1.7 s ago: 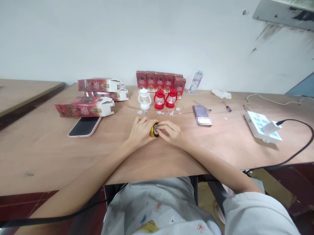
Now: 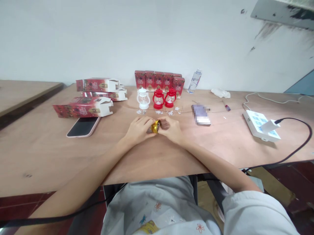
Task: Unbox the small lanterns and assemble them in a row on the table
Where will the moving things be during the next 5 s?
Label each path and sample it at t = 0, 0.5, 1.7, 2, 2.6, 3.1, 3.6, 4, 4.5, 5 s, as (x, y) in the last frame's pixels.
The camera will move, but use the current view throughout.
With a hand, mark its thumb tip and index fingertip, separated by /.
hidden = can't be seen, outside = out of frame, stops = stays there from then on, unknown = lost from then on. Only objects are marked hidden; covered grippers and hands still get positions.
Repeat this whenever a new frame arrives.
shiny gold mini lantern: (155, 127) (155, 127) (153, 125) (153, 125) (153, 125) (154, 125) (153, 123) (152, 119) (151, 120) hidden
left hand: (155, 130)/(154, 124) (156, 131)/(154, 124) (156, 129)/(154, 121) (155, 129)/(154, 122) (155, 129)/(154, 121) (157, 132)/(156, 117) (155, 129)/(155, 115) (155, 128)/(165, 130) (154, 132)/(164, 134) (165, 127)/(169, 109)
right hand: (158, 129)/(157, 121) (161, 126)/(163, 124) (159, 126)/(158, 127) (159, 127)/(158, 127) (158, 126)/(157, 126) (160, 125)/(162, 125) (162, 121)/(161, 121) (162, 122)/(159, 122) (159, 126)/(155, 124) unknown

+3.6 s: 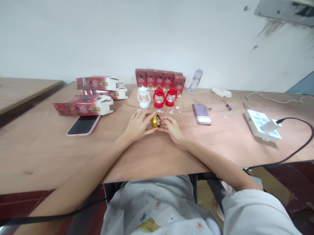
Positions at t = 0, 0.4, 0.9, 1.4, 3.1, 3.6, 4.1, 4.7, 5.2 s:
shiny gold mini lantern: (154, 121) (152, 118) (152, 119) hidden (150, 112) (149, 112) (149, 112) (183, 98) (181, 98)
left hand: (156, 128)/(156, 113) (155, 127)/(165, 128) (154, 130)/(164, 133) (166, 126)/(170, 107) (152, 112)/(154, 112) (152, 112)/(152, 112) (149, 110)/(153, 113) (156, 117)/(158, 115) (156, 119)/(156, 117)
right hand: (162, 120)/(161, 119) (162, 121)/(159, 121) (159, 125)/(155, 123) unknown

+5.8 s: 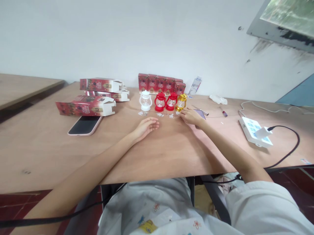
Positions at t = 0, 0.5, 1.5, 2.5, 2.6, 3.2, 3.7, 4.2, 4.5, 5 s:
red cardboard lantern box: (180, 88) (180, 88) (178, 86) (156, 114) (156, 114) (156, 118) (155, 115) (156, 120) (153, 115) (154, 114)
left hand: (156, 122)/(157, 120) (156, 122)/(157, 120) (154, 122)/(156, 120) (146, 112)/(145, 113) (145, 111)/(145, 112) (147, 113)/(145, 109) (144, 111)/(143, 109) (149, 117)/(146, 110) (142, 110)/(142, 110) (144, 111)/(142, 110)
right hand: (182, 117)/(181, 118) (181, 107)/(182, 110) (179, 93)/(179, 85) (175, 113)/(169, 110) (170, 115)/(169, 111) (166, 124)/(170, 113) (165, 120)/(167, 113) (167, 127)/(168, 115) (172, 124)/(168, 116) (164, 120)/(164, 119)

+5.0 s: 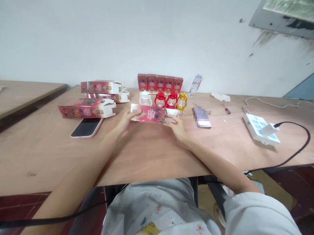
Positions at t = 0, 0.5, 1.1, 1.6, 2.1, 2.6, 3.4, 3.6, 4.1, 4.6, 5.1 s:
antique bronze mini lantern: hidden (168, 110) (175, 120) (174, 120) (176, 117) (176, 117) (176, 117) (176, 117) (174, 116) (169, 120) (162, 121)
red cardboard lantern box: (152, 114) (149, 110) (138, 102) (137, 108) (134, 114) (136, 113) (140, 120) (139, 123) (74, 87) (90, 95) (89, 94)
left hand: (143, 111)/(141, 110) (140, 110)/(137, 104) (126, 102)/(126, 103) (148, 118)/(133, 96) (154, 127)/(153, 119) (153, 125)/(151, 115) (151, 123)/(148, 119) (152, 127)/(154, 128) (102, 101)/(104, 93) (102, 105)/(95, 90) (161, 132)/(159, 114)
right hand: (164, 120)/(164, 119) (175, 111)/(176, 112) (183, 106)/(183, 108) (176, 115)/(178, 108) (155, 129)/(160, 120) (161, 128)/(157, 124) (155, 134)/(153, 120) (163, 129)/(156, 129) (169, 121)/(167, 109) (166, 122)/(166, 112) (166, 121)/(169, 117)

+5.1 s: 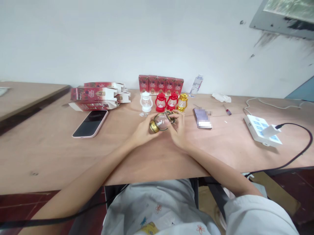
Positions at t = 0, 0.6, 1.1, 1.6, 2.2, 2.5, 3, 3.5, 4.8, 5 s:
antique bronze mini lantern: (162, 121) (160, 121) (160, 122) (113, 97) (100, 97) (101, 97) (115, 102) (146, 121) (115, 104) (116, 104)
left hand: (162, 132)/(159, 114) (155, 130)/(157, 116) (155, 129)/(157, 119) (122, 101)/(106, 94) (114, 99)/(95, 93) (115, 100)/(96, 94) (125, 106)/(113, 97) (147, 123)/(148, 115) (123, 107)/(111, 100) (124, 108)/(114, 101)
right hand: (167, 122)/(169, 118) (177, 110)/(176, 116) (170, 118)/(173, 118) (159, 114)/(158, 118) (127, 114)/(127, 114) (138, 116)/(138, 112) (143, 115)/(143, 111) (153, 121)/(154, 123) (131, 114)/(132, 111) (133, 115)/(133, 115)

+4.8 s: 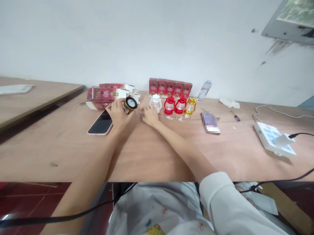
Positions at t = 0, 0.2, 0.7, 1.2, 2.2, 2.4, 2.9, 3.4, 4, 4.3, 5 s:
antique bronze mini lantern: (129, 104) (130, 105) (144, 116) (146, 119) (146, 122) (143, 117) (135, 109) (135, 110) (135, 114) (136, 116) (138, 120)
left hand: (135, 107)/(125, 101) (136, 109)/(127, 101) (147, 120)/(147, 111) (147, 123)/(149, 114) (147, 126)/(149, 117) (144, 122)/(145, 113) (139, 113)/(136, 104) (136, 114)/(137, 106) (139, 118)/(138, 112) (139, 120)/(140, 113) (139, 124)/(143, 117)
right hand: (141, 114)/(141, 112) (142, 116)/(142, 116) (153, 116)/(151, 115) (152, 119)/(149, 119) (152, 121)/(150, 123) (155, 118)/(153, 120) (143, 111)/(141, 110) (141, 113)/(139, 113) (140, 117)/(138, 116) (140, 119)/(139, 119) (142, 121)/(142, 123)

